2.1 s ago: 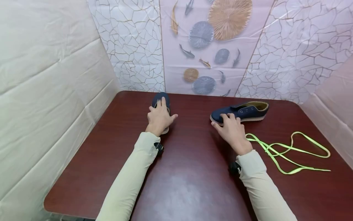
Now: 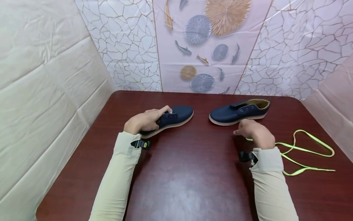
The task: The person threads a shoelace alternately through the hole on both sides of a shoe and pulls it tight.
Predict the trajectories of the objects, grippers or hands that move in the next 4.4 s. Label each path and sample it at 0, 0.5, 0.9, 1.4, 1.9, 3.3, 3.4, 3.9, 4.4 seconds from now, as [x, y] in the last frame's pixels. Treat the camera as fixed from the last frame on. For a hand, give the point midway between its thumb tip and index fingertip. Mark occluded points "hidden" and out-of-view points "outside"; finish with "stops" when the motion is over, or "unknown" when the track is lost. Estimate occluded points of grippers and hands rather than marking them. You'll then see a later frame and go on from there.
navy blue shoe: [167, 119] [169, 117] [170, 119] [174, 123] [180, 125] stops
neon green shoelace: [283, 155] [258, 143] [247, 138] [234, 135] [219, 139] [209, 145] stops
left hand: [168, 120] [173, 117] [179, 116] [182, 119] [190, 121] stops

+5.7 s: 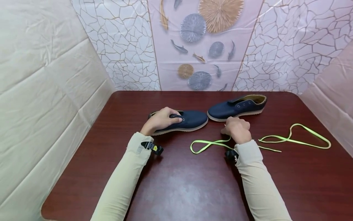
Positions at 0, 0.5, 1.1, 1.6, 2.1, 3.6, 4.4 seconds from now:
navy blue shoe: [179, 123] [180, 124] [179, 123] [181, 124] [181, 126] [181, 129] [180, 131]
neon green shoelace: [210, 143] [199, 144] [198, 143] [199, 144] [198, 144] [198, 143] [192, 144]
left hand: [185, 120] [185, 120] [185, 119] [185, 120] [189, 121] [187, 123] [182, 108]
right hand: [228, 132] [213, 124] [201, 122] [194, 126] [195, 126] [192, 127] [195, 128]

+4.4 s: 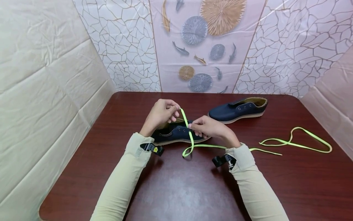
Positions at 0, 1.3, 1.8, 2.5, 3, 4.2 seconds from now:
left hand: [183, 109] [188, 120] [186, 116] stops
right hand: [196, 130] [191, 118] [191, 119] [194, 125] [192, 124] [189, 124]

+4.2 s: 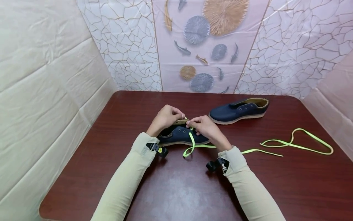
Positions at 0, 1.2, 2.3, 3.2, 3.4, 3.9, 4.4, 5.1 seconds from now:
neon green shoelace: [193, 145] [190, 134] [186, 119] [183, 118] [183, 117] [184, 115] [184, 116] [187, 116]
left hand: [186, 116] [165, 85] [161, 78] [139, 68] [136, 67] [152, 71] [146, 68] [160, 74]

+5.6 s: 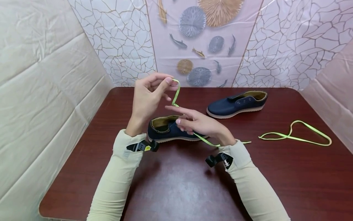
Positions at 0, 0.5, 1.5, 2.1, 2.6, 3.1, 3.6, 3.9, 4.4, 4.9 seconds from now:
neon green shoelace: [176, 105] [185, 112] [186, 123] [185, 122] [188, 129] [186, 127] [183, 120] [184, 122] stops
left hand: [176, 80] [183, 98] [184, 108] [185, 116] [181, 124] [180, 124] [180, 123] [179, 122] [181, 126] [179, 123]
right hand: [175, 114] [194, 90] [187, 112] [186, 114] [186, 118] [185, 123] [186, 125] [187, 129] stops

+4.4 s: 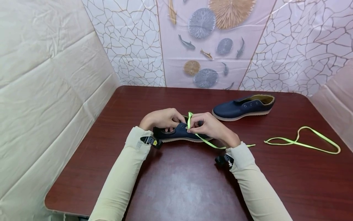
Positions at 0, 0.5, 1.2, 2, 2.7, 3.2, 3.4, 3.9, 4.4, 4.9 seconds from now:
left hand: [186, 127] [185, 124] [175, 116] [168, 100] [165, 98] [160, 89] [159, 88] [152, 83] [146, 81] [154, 82]
right hand: [193, 132] [193, 130] [200, 124] [201, 121] [199, 113] [196, 115] [197, 120] [197, 126] stops

